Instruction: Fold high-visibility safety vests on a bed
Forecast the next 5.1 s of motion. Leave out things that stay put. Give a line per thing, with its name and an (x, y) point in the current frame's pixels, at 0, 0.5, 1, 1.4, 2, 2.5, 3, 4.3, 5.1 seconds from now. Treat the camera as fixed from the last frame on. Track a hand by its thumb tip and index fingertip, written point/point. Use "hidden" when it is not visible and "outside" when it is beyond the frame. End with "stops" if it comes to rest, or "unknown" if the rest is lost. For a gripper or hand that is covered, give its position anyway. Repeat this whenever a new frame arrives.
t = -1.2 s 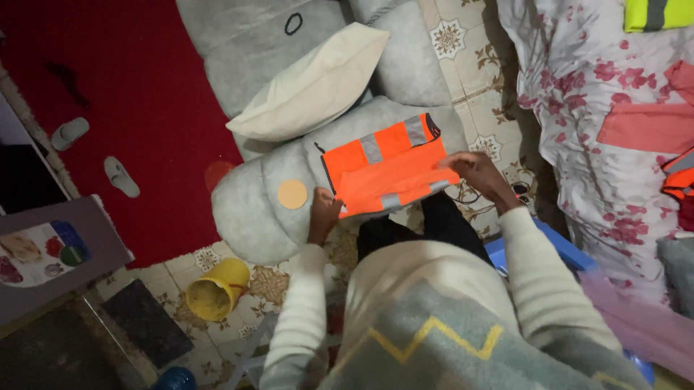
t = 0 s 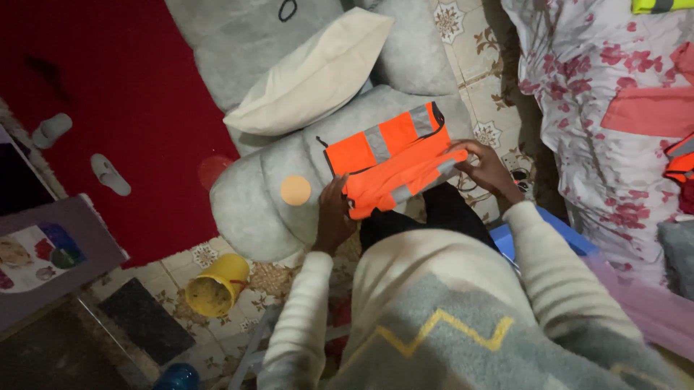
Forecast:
orange high-visibility safety vest: (393, 160) (385, 148) (384, 150) (385, 148) (389, 144) (387, 145) (394, 147) (398, 148) (380, 163)
left hand: (354, 205)/(353, 188) (330, 163)/(332, 170) (325, 159)/(327, 159) (335, 153)/(322, 140) (372, 160)/(348, 138) (365, 160)/(342, 140) (344, 133)/(335, 127) (403, 132)/(389, 129) (370, 193)/(361, 162)
right hand: (452, 162)/(447, 150) (433, 116)/(435, 114) (439, 120)/(440, 124) (426, 119)/(437, 99) (406, 142)/(412, 116) (423, 134)/(430, 107) (471, 147)/(482, 144) (422, 152)/(421, 152) (394, 187)/(398, 179)

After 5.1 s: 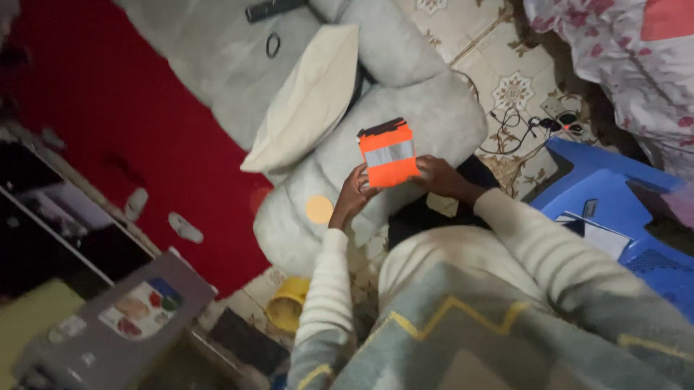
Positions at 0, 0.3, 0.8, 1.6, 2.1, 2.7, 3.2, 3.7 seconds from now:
left hand: (384, 187)/(370, 158) (385, 171)/(373, 165) (384, 169)/(371, 157) (374, 156)/(365, 158) (393, 170)/(388, 153) (358, 161)/(340, 156) (362, 163)/(342, 165) (380, 195)/(374, 162)
right hand: (405, 175)/(409, 166) (404, 170)/(416, 170) (420, 158)/(420, 159) (410, 141)/(414, 149) (397, 166)/(388, 148) (407, 145)/(413, 128) (398, 156)/(404, 163) (386, 154)/(391, 163)

